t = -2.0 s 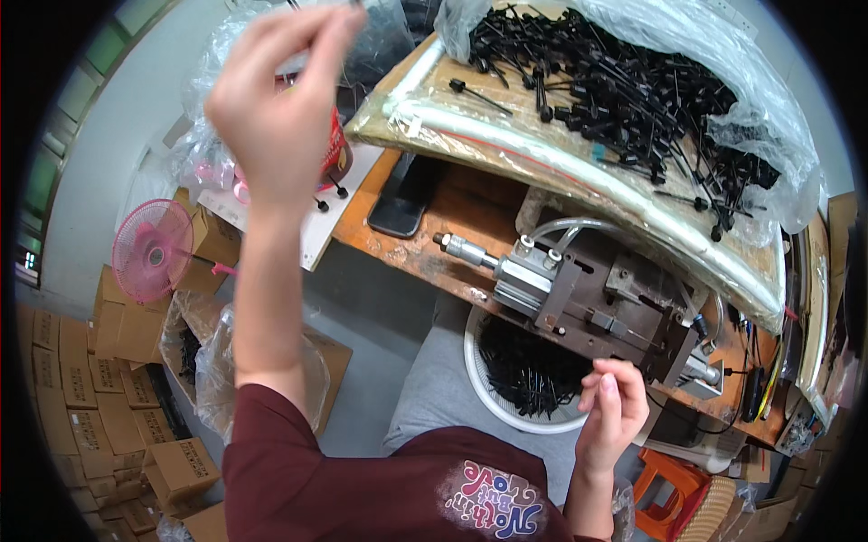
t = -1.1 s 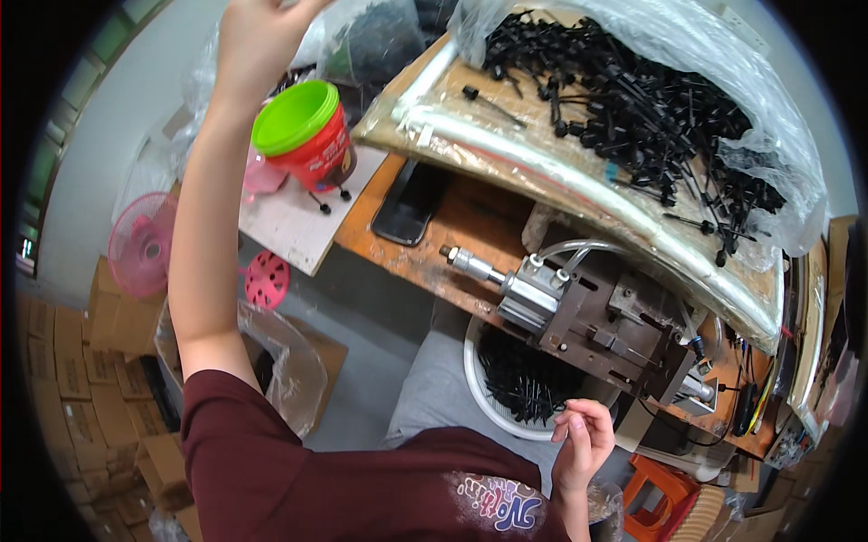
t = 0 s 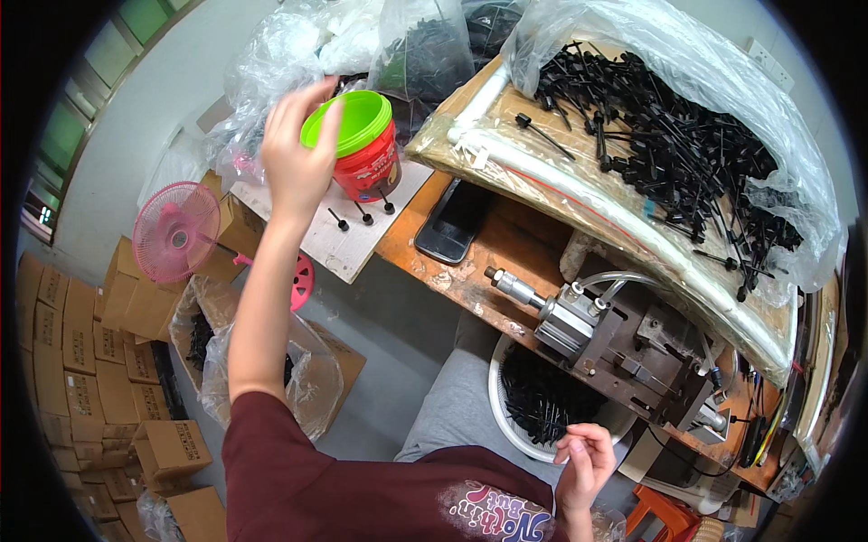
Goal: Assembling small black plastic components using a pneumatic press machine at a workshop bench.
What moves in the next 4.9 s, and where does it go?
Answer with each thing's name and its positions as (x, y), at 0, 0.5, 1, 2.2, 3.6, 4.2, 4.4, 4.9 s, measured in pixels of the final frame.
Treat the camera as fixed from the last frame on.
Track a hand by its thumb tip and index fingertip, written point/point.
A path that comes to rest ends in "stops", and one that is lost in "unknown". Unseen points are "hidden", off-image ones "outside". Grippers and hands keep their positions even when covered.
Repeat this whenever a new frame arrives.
clear zip bag of black parts: (423, 51) (426, 48) (441, 48) stops
black plastic wand: hidden hidden hidden hidden (671, 356) (634, 357) stops
bunch of black plastic wands: hidden hidden hidden (729, 268) (687, 417) (683, 426) (680, 431) (675, 439)
left hand: (338, 107)/(331, 86) outside (451, 13)/outside (570, 452)/(616, 435) (646, 404)/(687, 384) (604, 416)/(613, 399) (606, 413)/(613, 397) (608, 410)/(616, 398)
right hand: (573, 444)/(572, 431) (573, 448)/(570, 438) (552, 449)/(550, 440) (725, 271)/(733, 265) (669, 407)/(669, 396) (692, 444)/(692, 430) (692, 449)/(691, 437) (691, 454)/(686, 443)

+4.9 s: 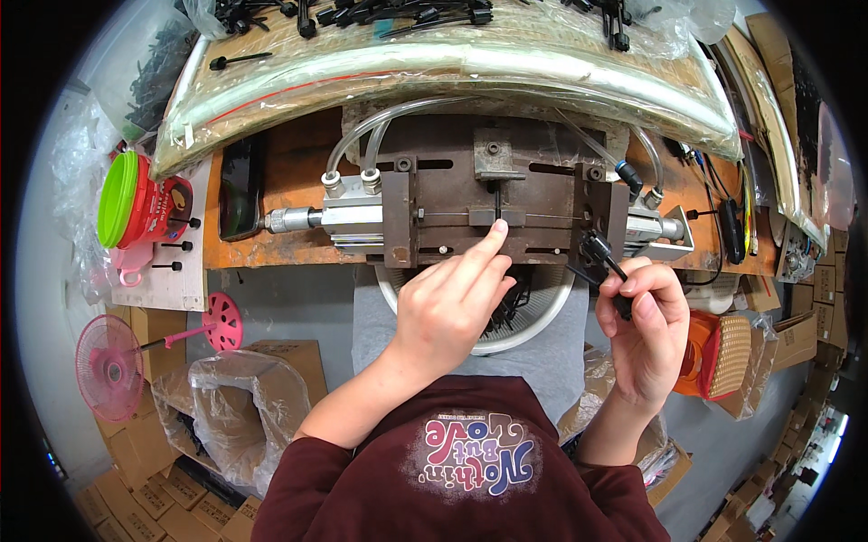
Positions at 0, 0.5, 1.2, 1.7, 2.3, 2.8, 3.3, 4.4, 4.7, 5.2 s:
black plastic wand: (498, 201) (429, 297) (501, 336) (503, 313) (511, 395) (488, 395) (505, 333) (387, 388) (391, 407) (419, 444)
black plastic wand: (605, 257) (536, 318) (496, 206) (496, 202) (497, 247) hidden hidden hidden hidden hidden
bunch of black plastic wands: (605, 289) (582, 331) (610, 300) (620, 305) (565, 268) (527, 263) (597, 281) (451, 275) (478, 296) (514, 327)
left hand: (503, 282)/(499, 265) (502, 348)/(513, 270) (497, 292)/(497, 265) (502, 285)/(497, 261) (539, 330)/(536, 312) (519, 330)/(512, 309) (490, 286)/(499, 263) (460, 341)/(455, 308) (466, 366)/(471, 336) (475, 397)/(484, 373)
right hand: (641, 301)/(626, 287) (581, 332)/(571, 318) (633, 330)/(631, 301) (588, 348)/(616, 299) (543, 309)/(569, 267) (517, 311)/(539, 275) (549, 318)/(592, 290) (497, 287)/(499, 269) (499, 278)/(498, 261) (549, 253)/(521, 268)

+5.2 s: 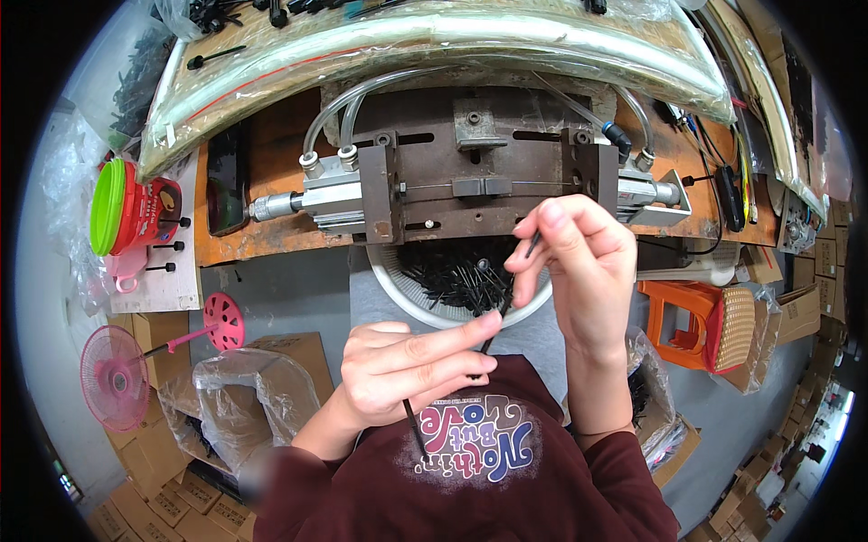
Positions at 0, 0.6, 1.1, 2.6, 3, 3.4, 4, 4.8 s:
short black plastic pin: (694, 179) (694, 179) (694, 179) (694, 179) (694, 179) (694, 179) (669, 139) (642, 123)
black plastic wand: (414, 428) (418, 418) (422, 416) (507, 289) (476, 294) (456, 349) (457, 367) (462, 375)
bunch of black plastic wands: (507, 301) (499, 296) (498, 294) (483, 170) (465, 173) (469, 240) hidden hidden
left hand: (470, 377)/(477, 350) (469, 370)/(476, 345) (472, 369)/(473, 343) (482, 258)/(483, 234) (475, 258)/(476, 234) (468, 324)/(474, 295) (484, 351)/(490, 300) (492, 354)/(497, 304)
right hand: (536, 218)/(509, 236) (529, 225)/(500, 251) (532, 231)/(503, 251) (571, 279)/(559, 259) (721, 226)/(740, 228) (698, 191)/(712, 179) (667, 142)/(670, 139) (717, 194)/(729, 185)

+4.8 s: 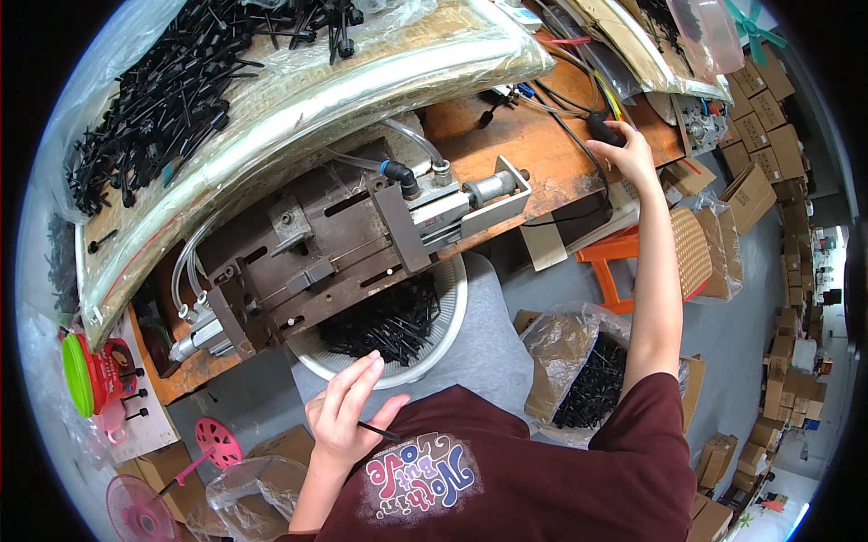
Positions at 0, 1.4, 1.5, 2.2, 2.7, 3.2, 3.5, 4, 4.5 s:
black stapler-like tool: (605, 130) (151, 487) (146, 466) (128, 422) (124, 442) stops
black plastic wand: (378, 431) hidden hidden hidden (201, 471) (320, 376) (344, 302) (316, 259) (319, 257)
left hand: (406, 402)/(377, 362) (155, 478)/(163, 477) (154, 476)/(163, 475) (119, 426)/(124, 433) (176, 459)/(191, 435) (319, 388)/(365, 382) (315, 390)/(310, 343) (330, 400)/(311, 366) (332, 399)/(316, 370)
right hand: (592, 142)/(604, 125) (363, 413)/(336, 420) (368, 413)/(340, 418) (382, 408)/(349, 392) (350, 435)/(318, 429) (369, 422)/(344, 416) (373, 360)/(359, 345) (357, 330)/(341, 308) (360, 324)/(344, 309)

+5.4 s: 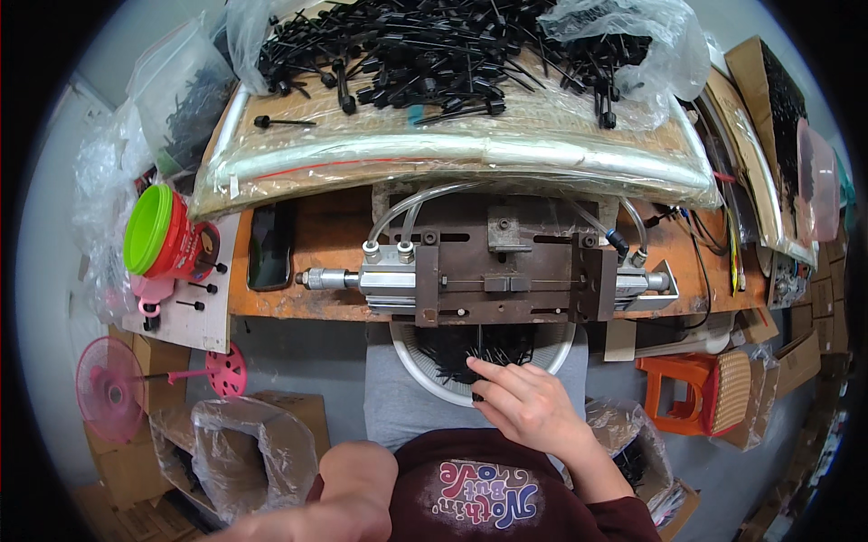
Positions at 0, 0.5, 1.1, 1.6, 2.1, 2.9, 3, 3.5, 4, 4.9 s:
right hand: (482, 405)/(483, 392) (472, 402)/(470, 388) (461, 395)/(461, 383) (444, 67)/(438, 40) (403, 73)/(418, 20) (506, 60)/(487, 10) (521, 68)/(500, 19) (492, 65)/(478, 36) (497, 51)/(500, 34) (531, 49)/(528, 42)

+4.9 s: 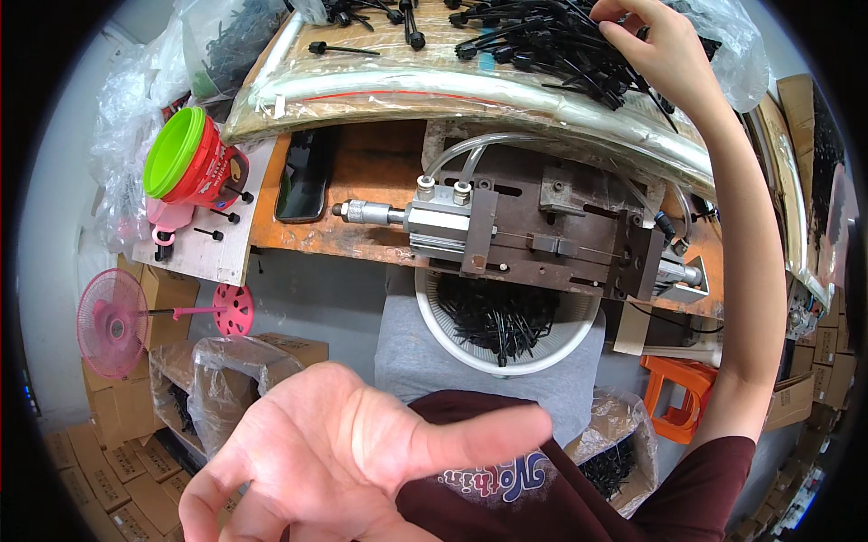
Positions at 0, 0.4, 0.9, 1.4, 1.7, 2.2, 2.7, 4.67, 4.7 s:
left hand: (497, 421)/outside (522, 454)/outside (493, 416)/outside (451, 313)/(466, 284) (434, 272)/(466, 268) (439, 318)/(427, 308) (523, 382)/(482, 369) (539, 309)/(549, 289) (539, 309)/(549, 288)
right hand: (614, 27)/(610, 19) (600, 27)/outside (595, 33)/(583, 5) (594, 31)/(581, 3) (585, 29)/(568, 0) (579, 28)/(567, 7) outside (669, 148)/(658, 123) (675, 153)/(665, 127)

